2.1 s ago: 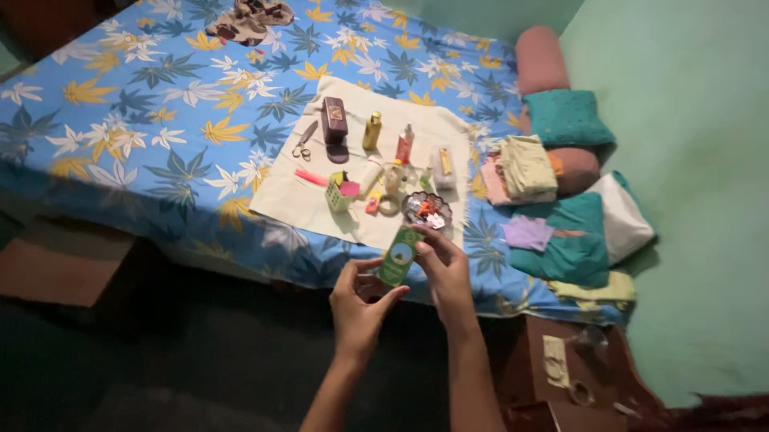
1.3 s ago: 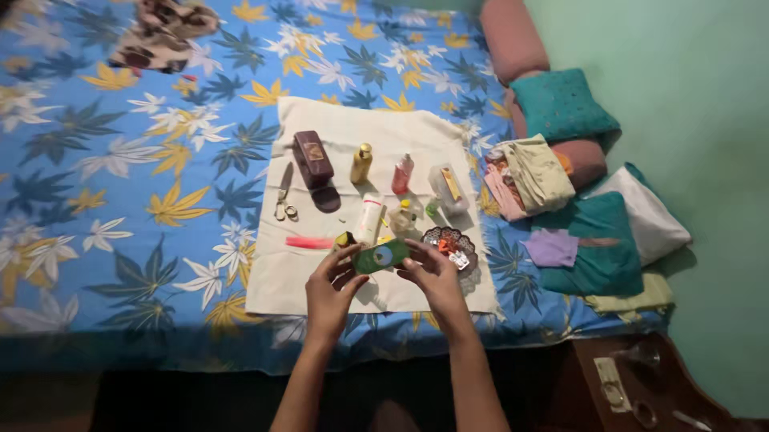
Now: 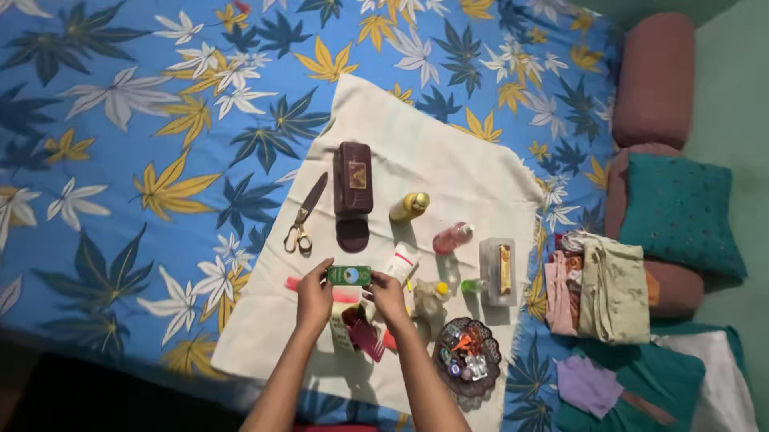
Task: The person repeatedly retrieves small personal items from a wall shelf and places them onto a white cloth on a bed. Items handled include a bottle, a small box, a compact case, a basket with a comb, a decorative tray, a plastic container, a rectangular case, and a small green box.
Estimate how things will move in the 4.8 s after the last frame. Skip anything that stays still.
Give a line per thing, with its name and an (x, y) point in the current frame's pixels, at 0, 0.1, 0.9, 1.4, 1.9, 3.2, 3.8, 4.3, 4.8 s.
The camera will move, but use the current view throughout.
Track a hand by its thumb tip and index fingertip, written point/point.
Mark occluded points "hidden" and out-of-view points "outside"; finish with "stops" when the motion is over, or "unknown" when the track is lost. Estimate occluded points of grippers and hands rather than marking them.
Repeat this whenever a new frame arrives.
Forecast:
small green box: (350, 275) (349, 269) (331, 257) stops
left hand: (328, 283)/(330, 260) (327, 274)/(330, 250) (324, 267)/(328, 249) (440, 358)/(450, 329) outside unknown
right hand: (369, 287)/(364, 273) (371, 282)/(368, 267) (373, 293)/(381, 275) outside/(492, 425) outside unknown

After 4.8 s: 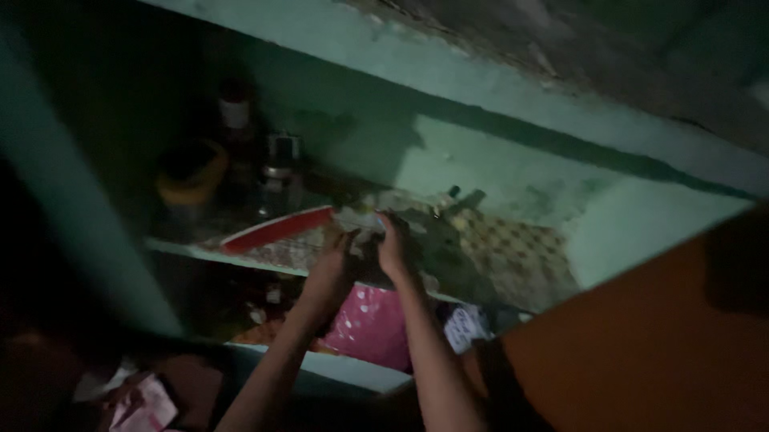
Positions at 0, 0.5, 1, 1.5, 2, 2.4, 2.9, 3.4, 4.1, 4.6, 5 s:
tiny blue LED light: (380, 221) (356, 226) (355, 233) (189, 356) outside hidden hidden hidden hidden hidden hidden
left hand: (354, 264)/(358, 240) (351, 238)/(347, 215) (346, 235)/(349, 225) (165, 399)/(159, 372) outside unknown
right hand: (380, 231)/(380, 215) (363, 234)/(371, 224) (360, 244)/(360, 230) (195, 377)/(186, 358) outside unknown

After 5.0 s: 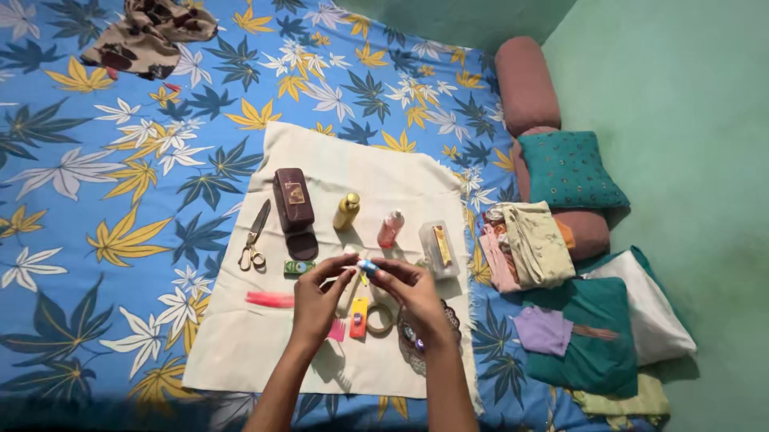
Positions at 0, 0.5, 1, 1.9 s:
tiny blue LED light: (368, 266) (359, 251) (324, 229) hidden
left hand: (351, 272)/(354, 256) (359, 257)/(356, 245) (321, 232)/(320, 222) (284, 251)/(287, 245)
right hand: (381, 275)/(373, 261) (367, 253)/(364, 244) (330, 231)/(330, 225) (327, 267)/(326, 258)

